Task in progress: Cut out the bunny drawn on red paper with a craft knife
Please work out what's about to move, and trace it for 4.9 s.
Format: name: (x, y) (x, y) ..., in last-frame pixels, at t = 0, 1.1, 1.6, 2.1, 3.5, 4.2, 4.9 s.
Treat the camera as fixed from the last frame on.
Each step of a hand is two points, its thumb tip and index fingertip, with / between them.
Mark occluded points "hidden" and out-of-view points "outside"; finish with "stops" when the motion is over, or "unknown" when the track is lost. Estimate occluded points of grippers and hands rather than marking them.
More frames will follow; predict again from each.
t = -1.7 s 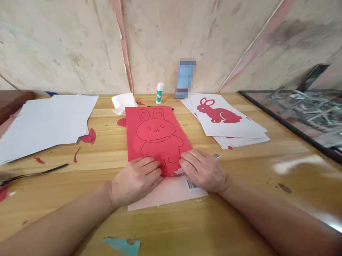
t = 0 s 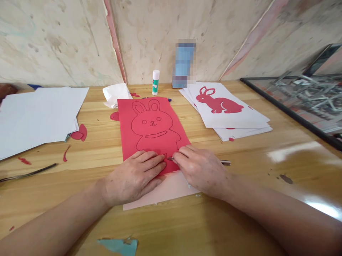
silver craft knife: (224, 163) (229, 173) (231, 173) (230, 165) (230, 153) (230, 147) (232, 143)
right hand: (183, 159)/(180, 166) (184, 164)/(178, 168) (185, 165)/(179, 169) (185, 162)/(181, 168) (189, 159)/(186, 165) (191, 156)/(189, 162) (193, 153)/(193, 160)

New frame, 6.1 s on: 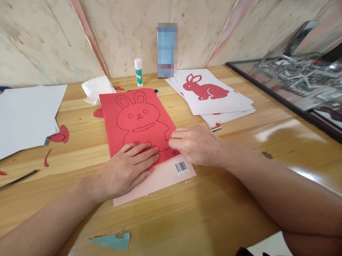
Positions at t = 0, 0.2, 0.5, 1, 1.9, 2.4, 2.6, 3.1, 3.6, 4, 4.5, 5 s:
silver craft knife: (214, 129) (215, 129) (216, 129) (214, 130) (215, 129) (216, 126) (217, 125) (216, 123) (217, 123) (166, 139) (162, 140) (163, 139)
left hand: (151, 171)/(160, 157) (151, 171)/(160, 157) (151, 171)/(160, 157) (151, 171)/(160, 157) (150, 171)/(161, 156) (151, 171)/(161, 157) (151, 171)/(161, 156) (150, 171)/(161, 157) (150, 171)/(159, 157) (142, 166)/(149, 159) (144, 165)/(148, 160) (147, 181)/(148, 167)
right hand: (180, 144)/(179, 150) (180, 144)/(179, 150) (180, 144)/(179, 150) (179, 146)/(178, 151) (178, 145)/(178, 150) (180, 144)/(181, 149) (180, 143)/(182, 149) (178, 142)/(180, 147) (180, 140)/(180, 144) (171, 139)/(165, 141) (169, 142)/(162, 142) (168, 142)/(162, 142)

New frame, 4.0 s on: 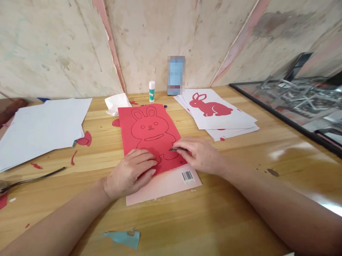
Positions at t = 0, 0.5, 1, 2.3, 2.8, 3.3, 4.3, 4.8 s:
red paper with bunny drawing: (150, 136) (150, 136) (150, 136) (156, 137) (156, 136) (156, 135) (160, 142) (159, 144)
silver craft knife: (175, 149) (171, 150) (172, 149) (184, 141) (183, 142) (180, 147) (206, 169) (197, 177)
left hand: (153, 170)/(160, 165) (155, 170)/(158, 167) (158, 185)/(158, 173) (146, 180)/(139, 149) (142, 170)/(139, 147) (133, 159)/(134, 144) (127, 152)/(127, 144) (128, 155)/(135, 147)
right hand: (180, 149)/(174, 151) (177, 152)/(171, 151) (176, 151)/(171, 151) (179, 147)/(184, 147) (178, 147)/(182, 146) (176, 156)/(181, 152) (174, 177)/(168, 177) (166, 183)/(163, 186)

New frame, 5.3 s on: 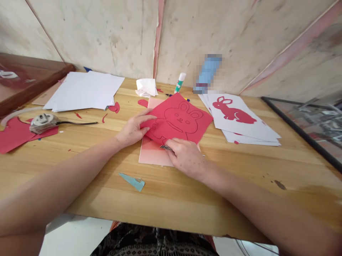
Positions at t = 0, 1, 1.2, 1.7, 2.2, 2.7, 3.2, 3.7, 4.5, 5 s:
silver craft knife: (167, 147) (194, 118) (195, 119) (195, 123) (196, 124) (196, 125) (197, 126) (196, 122) (195, 118) (192, 112)
left hand: (149, 127)/(157, 119) (152, 142)/(162, 138) stops
right hand: (168, 149)/(167, 152) (167, 125)/(165, 131) (166, 127)/(166, 131) (168, 130)/(168, 135) (167, 130)/(167, 135) (168, 130)/(167, 135) (168, 131)/(167, 135) (172, 130)/(168, 135) (173, 129)/(169, 134) (170, 127)/(167, 133)

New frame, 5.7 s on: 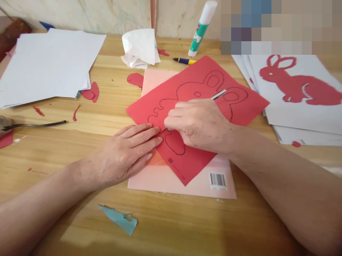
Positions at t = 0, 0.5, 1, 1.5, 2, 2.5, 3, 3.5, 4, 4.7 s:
silver craft knife: (217, 96) (216, 94) (217, 95) (217, 95) (216, 94) (217, 95) (219, 95) (217, 94) (211, 90) (213, 92)
right hand: (180, 122)/(171, 129) (178, 121)/(174, 130) (175, 121)/(175, 130) (182, 121)/(176, 130) (182, 122)/(175, 129) (183, 122)/(175, 128) (184, 121)/(178, 128) (182, 120)/(176, 130) (181, 120)/(172, 129) (183, 121)/(173, 128)

